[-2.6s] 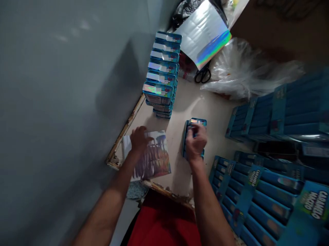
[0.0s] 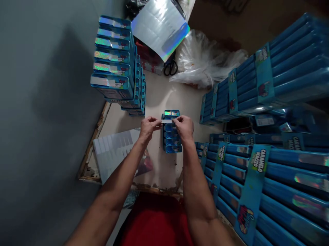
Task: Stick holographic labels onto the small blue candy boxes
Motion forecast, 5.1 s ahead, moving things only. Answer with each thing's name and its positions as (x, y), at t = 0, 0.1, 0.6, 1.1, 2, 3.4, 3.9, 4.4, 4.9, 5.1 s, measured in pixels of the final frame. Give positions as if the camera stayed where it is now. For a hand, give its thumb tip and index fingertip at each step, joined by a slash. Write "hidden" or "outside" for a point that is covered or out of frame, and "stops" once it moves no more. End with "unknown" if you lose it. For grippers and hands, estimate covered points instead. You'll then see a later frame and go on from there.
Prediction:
holographic label sheet: (121, 154) (121, 154) (121, 154) (119, 164) (121, 166) (118, 153) stops
holographic label strip: hidden hidden hidden hidden hidden (155, 145) (167, 135) (169, 128) stops
left hand: (164, 120)/(158, 122) (164, 119)/(159, 121) (145, 128)/(143, 126) (127, 137)/(127, 138) (125, 139)/(125, 142) (135, 136)/(141, 137) (162, 134)/(159, 136) (165, 126)/(162, 128) (171, 139)/(169, 131) (169, 139)/(166, 142)
right hand: (174, 120)/(175, 122) (174, 119)/(175, 122) (176, 118)/(188, 116) (132, 136)/(131, 133) (134, 146)/(132, 140) (156, 152)/(159, 152) (171, 135)/(172, 138) (174, 127)/(176, 128) (174, 119)/(180, 127) (174, 125)/(178, 130)

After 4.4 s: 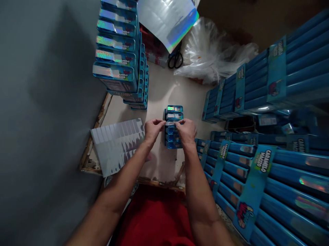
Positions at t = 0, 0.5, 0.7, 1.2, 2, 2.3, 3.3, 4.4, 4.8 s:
holographic label sheet: (118, 146) (118, 146) (118, 146) (118, 146) (124, 148) (125, 151) (120, 143) stops
holographic label strip: hidden (178, 133) (175, 134) (171, 131) stops
holographic label strip: hidden hidden hidden hidden hidden hidden (156, 147) (172, 137) (172, 138)
left hand: (168, 121)/(164, 123) (174, 134)/(172, 126) (172, 135)/(168, 137) (167, 130)/(164, 133) (136, 128)/(131, 121) (134, 125)/(134, 126) (146, 141)/(150, 145) (159, 131)/(153, 128) (107, 139)/(93, 136)
right hand: (177, 122)/(179, 124) (179, 114)/(183, 123) (177, 121)/(181, 126) (178, 129)/(185, 127) (180, 129)/(181, 123) (142, 127)/(140, 123) (157, 150)/(161, 153) (179, 136)/(187, 134) (145, 141)/(147, 134)

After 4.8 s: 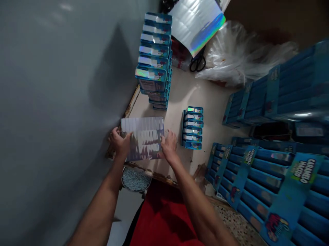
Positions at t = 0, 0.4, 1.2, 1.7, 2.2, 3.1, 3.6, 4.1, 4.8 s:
holographic label sheet: (143, 138) (143, 141) (145, 161) (150, 162) (150, 185) (152, 174) (153, 159) (147, 157) (149, 159)
left hand: (130, 133)/(120, 129) (130, 139)/(120, 134) (132, 160)/(131, 150) (132, 157)/(129, 157) (145, 159)/(144, 158) (136, 154)/(138, 150) (119, 152)/(120, 137) (128, 141)/(126, 139) (132, 140)/(135, 141)
right hand: (163, 138)/(165, 132) (161, 136)/(166, 130) (168, 158)/(170, 147) (173, 156)/(173, 156) (154, 160)/(156, 162) (175, 161)/(177, 161) (171, 149)/(172, 144) (153, 145)/(153, 142) (136, 140)/(137, 137)

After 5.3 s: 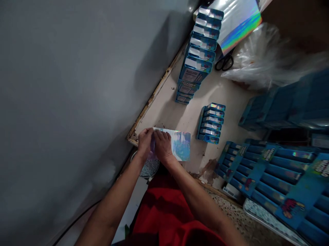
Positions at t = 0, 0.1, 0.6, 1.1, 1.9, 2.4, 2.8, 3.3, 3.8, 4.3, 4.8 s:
holographic label sheet: (170, 144) (170, 145) (172, 147) (175, 146) (175, 139) (174, 134) (180, 150) (176, 140) (174, 136) (172, 142) (174, 152)
left hand: (154, 129)/(154, 131) (155, 129)/(154, 132) (159, 130)/(159, 131) (160, 131)/(161, 131) (157, 127)/(157, 128) (155, 120)/(152, 122) (166, 127)/(165, 129) (168, 153)/(147, 144) (164, 140)/(152, 133) (163, 146)/(159, 142) (164, 151)/(162, 149)
right hand: (156, 139)/(154, 133) (155, 139)/(154, 137) (159, 133)/(160, 128) (164, 133)/(161, 130) (159, 131)/(157, 128) (162, 140)/(161, 141) (188, 136)/(187, 138) (163, 128)/(163, 130) (150, 123)/(152, 124) (149, 122)/(150, 124) (156, 102)/(159, 104)

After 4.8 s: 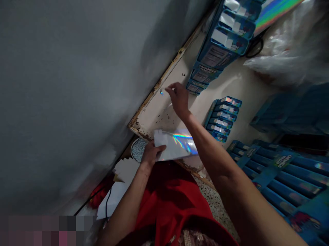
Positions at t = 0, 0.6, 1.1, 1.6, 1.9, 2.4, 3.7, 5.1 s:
holographic label sheet: (176, 145) (173, 121) stops
holographic label strip: (163, 92) (189, 115) (203, 130) (211, 135) (209, 133) (214, 134) stops
holographic label strip: (170, 105) (200, 143) (214, 154) (216, 150) (212, 148) (219, 149) (225, 150) (216, 141)
left hand: (167, 144)/(164, 141) (176, 115)/(174, 109) (210, 129)/(201, 128) (213, 133)/(208, 133) (212, 132)/(207, 132) (213, 134)/(204, 133) (217, 152)/(216, 150) (207, 136)/(203, 125)
right hand: (164, 88)/(166, 92) (201, 117)/(200, 122) (223, 135)/(219, 137) (225, 137)/(221, 138) (222, 135)/(218, 137) (233, 134)/(236, 141) (240, 127)/(239, 138) (217, 154)/(216, 155)

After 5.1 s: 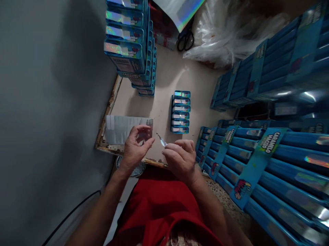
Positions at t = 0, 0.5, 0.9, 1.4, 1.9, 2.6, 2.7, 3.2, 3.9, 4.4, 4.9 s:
holographic label strip: (162, 141) (163, 147) (158, 135) (160, 138) (164, 140) (167, 142) (167, 144) (165, 143) (169, 140) (167, 139) (165, 140)
left hand: (154, 138)/(149, 128) (162, 146)/(161, 146) (163, 142)/(160, 142) (164, 143)/(163, 141) (168, 146)/(169, 144) (168, 146)/(164, 148) (169, 146)/(165, 147) (168, 148)/(164, 149) (168, 144)/(165, 143) stops
right hand: (167, 152)/(162, 154) (170, 149)/(166, 148) (173, 143)/(179, 126) (167, 143)/(163, 144) (168, 144)/(165, 140) (167, 144)/(169, 147) (168, 143)/(169, 147) (167, 145)/(169, 146) (171, 140)/(173, 142) (169, 141)/(172, 144) (167, 141)/(169, 144)

